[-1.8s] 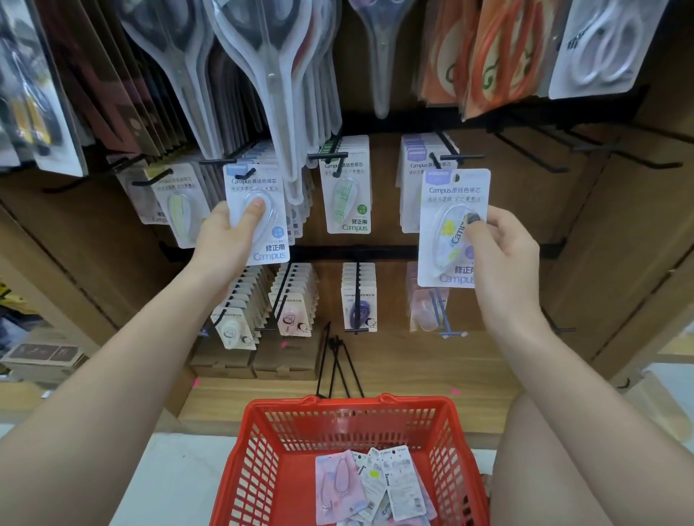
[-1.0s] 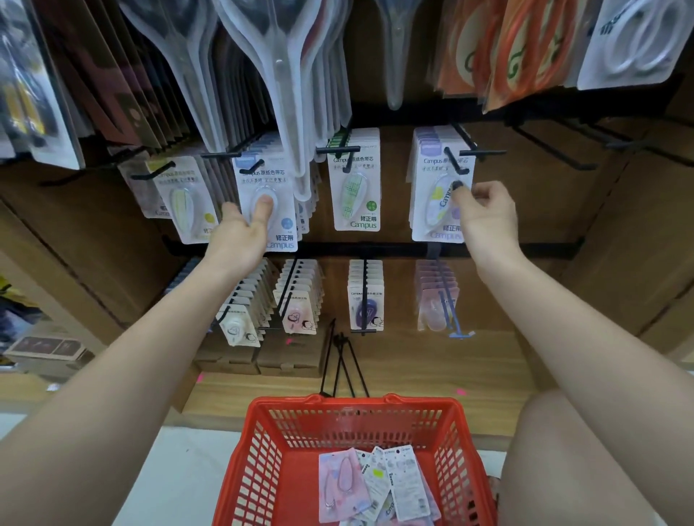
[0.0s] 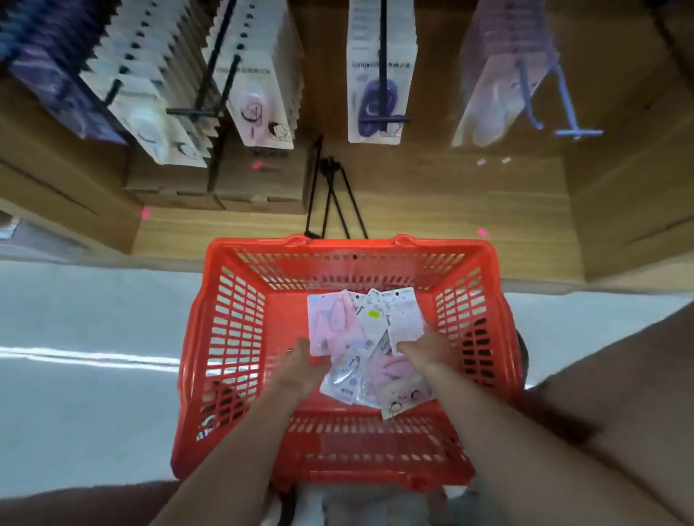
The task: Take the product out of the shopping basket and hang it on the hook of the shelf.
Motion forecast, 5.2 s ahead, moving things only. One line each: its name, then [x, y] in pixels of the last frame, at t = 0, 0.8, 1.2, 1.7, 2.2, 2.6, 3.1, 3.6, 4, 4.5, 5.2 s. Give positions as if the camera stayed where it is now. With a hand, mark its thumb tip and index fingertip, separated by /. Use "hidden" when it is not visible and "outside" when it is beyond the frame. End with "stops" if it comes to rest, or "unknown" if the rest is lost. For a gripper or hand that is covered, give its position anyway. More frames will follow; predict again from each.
pink correction tape pack: [336, 321] [330, 305] [321, 303] [338, 312] [324, 330] [314, 322] [308, 318] [321, 316] [307, 305] [314, 310] [299, 242]
pink correction tape pack: [388, 372] [388, 372] [388, 372] hidden hidden hidden hidden hidden hidden hidden [432, 275]
white cartoon correction tape pack: [406, 396] [406, 396] [406, 396] [406, 396] [406, 396] [406, 396] [406, 396] [406, 396] [406, 396] [392, 398] [456, 330]
pink and yellow correction tape pack: [403, 318] [391, 323] [383, 324] [359, 340] [345, 373] [342, 361] [369, 342] [366, 339] [348, 332] [348, 338] [350, 274]
left hand: [334, 358]/[312, 346] [367, 341]/[353, 301] [336, 330]/[336, 307] [317, 331]/[326, 331] [350, 358]/[345, 337] [327, 361]/[324, 330] [323, 344]/[316, 323] [336, 350]/[334, 319] [320, 327]/[312, 312] [322, 329]/[317, 321] [308, 268]/[296, 256]
right hand: [401, 347]/[416, 332] [386, 335]/[395, 319] [381, 337]/[385, 318] [387, 362]/[365, 329] [382, 380]/[351, 338] [378, 360]/[371, 329] [387, 341]/[384, 330] [371, 339]/[373, 332] [391, 391]/[383, 350] [400, 403]/[387, 372] [451, 312]/[445, 296]

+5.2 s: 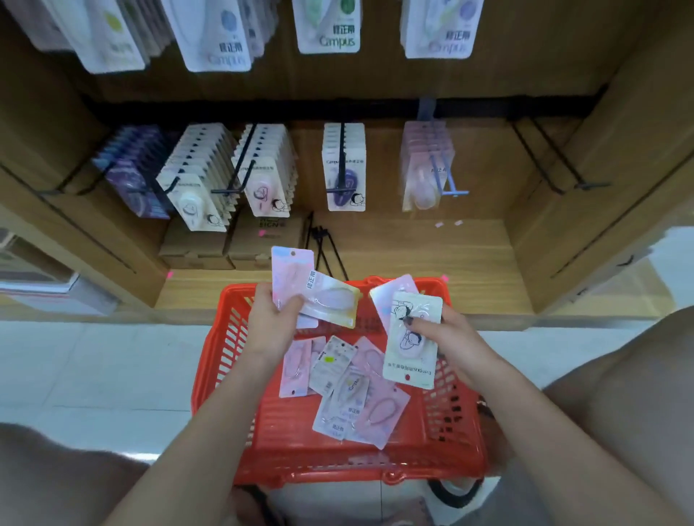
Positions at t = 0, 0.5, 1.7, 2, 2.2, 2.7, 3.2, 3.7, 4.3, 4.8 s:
pink correction tape pack: [292, 277] [349, 254] [364, 212] [365, 199] [368, 191] [373, 191] [369, 181] [410, 195] [486, 143] outside
white cartoon correction tape pack: [413, 339] [378, 315] [364, 268] [365, 260] [365, 256] [352, 243] [366, 254] [393, 276] [463, 242] [502, 129]
pink and yellow correction tape pack: [330, 299] hidden [358, 329] [360, 322] [368, 319] [362, 309] [367, 317] hidden hidden hidden
left hand: [298, 296]/[289, 288] [336, 268]/[338, 284] [366, 251]/[361, 236] [364, 246]/[361, 229] [362, 241]/[366, 228] [344, 229]/[365, 228] [370, 243]/[367, 219] [401, 264]/[403, 231] [474, 237]/[483, 183] [511, 118]/[518, 68]
right hand: [407, 324]/[402, 313] [378, 292]/[365, 289] [379, 302]/[373, 292] [379, 285]/[371, 283] [392, 264]/[363, 272] [369, 279]/[349, 268] [403, 263]/[367, 273] [422, 221]/[393, 233] [483, 183]/[474, 181] outside

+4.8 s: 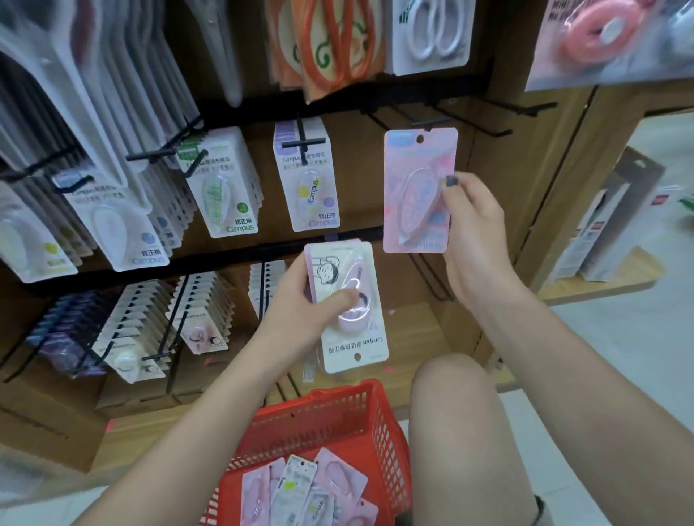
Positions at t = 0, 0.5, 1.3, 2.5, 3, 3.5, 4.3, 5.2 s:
pink correction tape pack: [419, 191] [401, 181] [361, 136] stops
pink correction tape pack: hidden hidden hidden [373, 267] [383, 252] [376, 288] [419, 202] [412, 196]
white cartoon correction tape pack: [347, 307] [338, 279] [335, 266] [337, 272] [334, 272] [336, 252] [328, 262] [321, 266]
pink and yellow correction tape pack: hidden [332, 346] [329, 330] [348, 332] [340, 328] [326, 339] [333, 326] [327, 327]
left hand: [355, 294]/[351, 262] [343, 265]/[336, 237] [339, 253]/[328, 229] [326, 256]/[341, 256] [332, 256]/[341, 253] [330, 244]/[343, 268] [334, 249]/[332, 242] [327, 250]/[325, 244]
right hand: [446, 183]/[427, 188] [425, 180]/[407, 184] [368, 228]/[344, 246] [375, 261]/[351, 260] [386, 254]/[377, 245] [396, 283]/[375, 253] [414, 227]/[421, 192] [412, 207]/[417, 176]

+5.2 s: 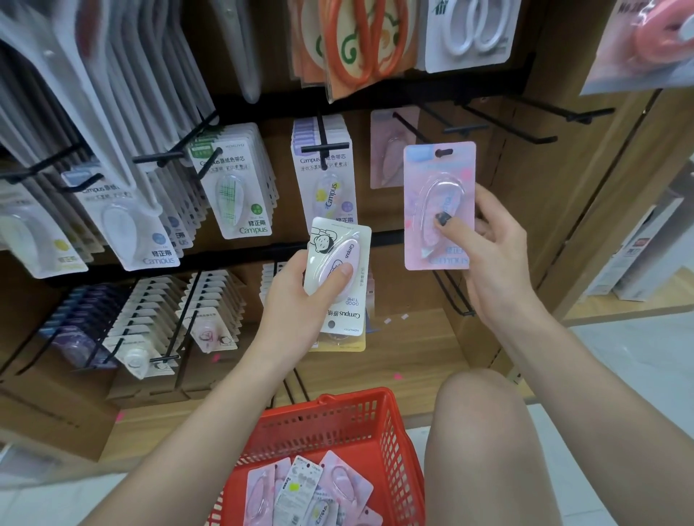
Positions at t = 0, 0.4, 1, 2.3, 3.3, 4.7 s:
pink correction tape pack: [439, 206] [401, 156] [395, 154] stops
white cartoon correction tape pack: [337, 277] [338, 275] [283, 303] [220, 431] [198, 400] [200, 362]
pink and yellow correction tape pack: [340, 343] [342, 341] [316, 345] [310, 374] [354, 368] [364, 325]
left hand: [344, 260]/[342, 253] [344, 259]/[344, 255] [278, 290]/[284, 280] [198, 457]/[172, 442] [194, 428]/[182, 422] [194, 382]/[191, 370]
right hand: [438, 217]/[445, 183] [398, 166]/[408, 177] [302, 327]/[309, 317] [310, 400]/[310, 386] [351, 385]/[349, 367] [362, 337]/[373, 327]

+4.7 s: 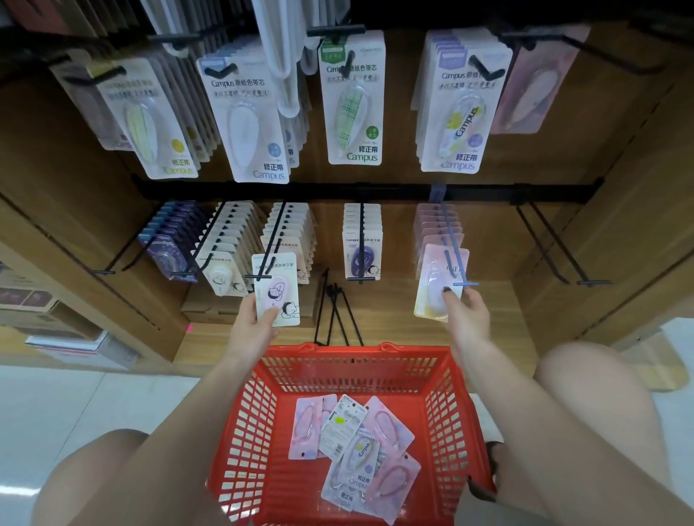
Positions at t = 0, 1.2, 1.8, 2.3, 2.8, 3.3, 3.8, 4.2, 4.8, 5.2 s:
white cartoon correction tape pack: [276, 290] [285, 265] stops
pink and yellow correction tape pack: [441, 282] [438, 260] stops
pink correction tape pack: [390, 485] [384, 481] [385, 484] [406, 453] [404, 467] [387, 417] [391, 422] [371, 436] [402, 401] [466, 375]
pink correction tape pack: [387, 427] [387, 427] [387, 427] [387, 427] [387, 427] [396, 444] [407, 463] [349, 435] [368, 395] [408, 361]
pink correction tape pack: [306, 427] [309, 411] [310, 412] [309, 418] [322, 407] [328, 403] [329, 413] [305, 394] [341, 380] [377, 339]
left hand: [274, 307]/[271, 295] [321, 434]/[293, 429] [329, 433]/[291, 430] [324, 432]/[301, 428] [337, 411]/[318, 412] [342, 416]/[327, 403] [340, 429]/[328, 416] [310, 413]/[299, 402] [356, 375]/[348, 354] [396, 339]/[393, 323]
right hand: [444, 292]/[453, 284] [382, 482]/[401, 457] [380, 468]/[403, 478] [399, 463]/[423, 448] [404, 481]/[399, 462] [395, 444]/[399, 411] [383, 452]/[395, 421] [364, 456]/[360, 428] [380, 401]/[378, 376] [424, 364]/[424, 338]

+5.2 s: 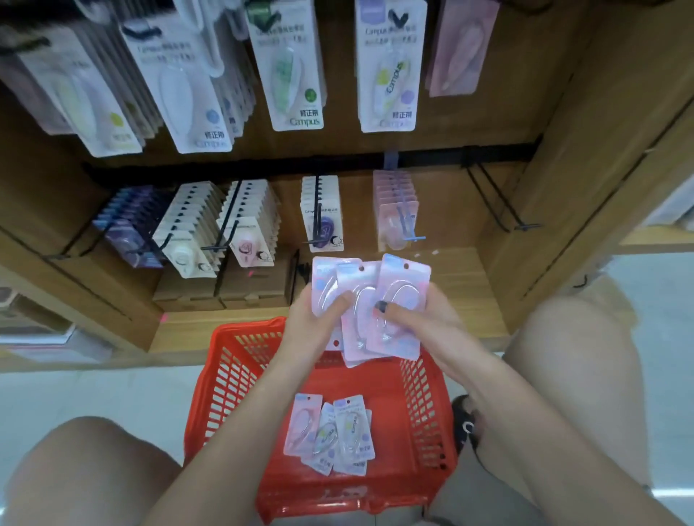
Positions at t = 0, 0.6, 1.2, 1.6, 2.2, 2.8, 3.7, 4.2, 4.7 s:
pink correction tape pack: [399, 307] [553, 161] [567, 44] [495, 29] outside outside hidden hidden hidden
pink correction tape pack: [361, 312] [434, 187] [455, 144] [470, 122] [509, 97] [575, 25] outside stops
pink correction tape pack: [330, 293] [375, 164] [394, 129] [400, 118] [428, 105] [428, 115] [455, 116] [461, 142] [473, 174]
pink correction tape pack: hidden hidden hidden hidden hidden [439, 189] [471, 193] [513, 156] [543, 120]
left hand: [349, 294]/[348, 280] [397, 170]/[393, 151] [418, 135]/[403, 120] [428, 125]/[414, 108] [455, 108]/[445, 92] [435, 94]/[431, 88] [460, 92]/[460, 86] [466, 136]/[442, 68] [463, 175]/[438, 159]
right hand: [376, 313]/[377, 291] [506, 207]/[509, 166] [530, 96]/[533, 66] [476, 53]/[476, 73] [475, 143]/[476, 147] [522, 87]/[517, 85] [479, 149]/[452, 148] [508, 166]/[503, 154] [546, 135]/[541, 125]

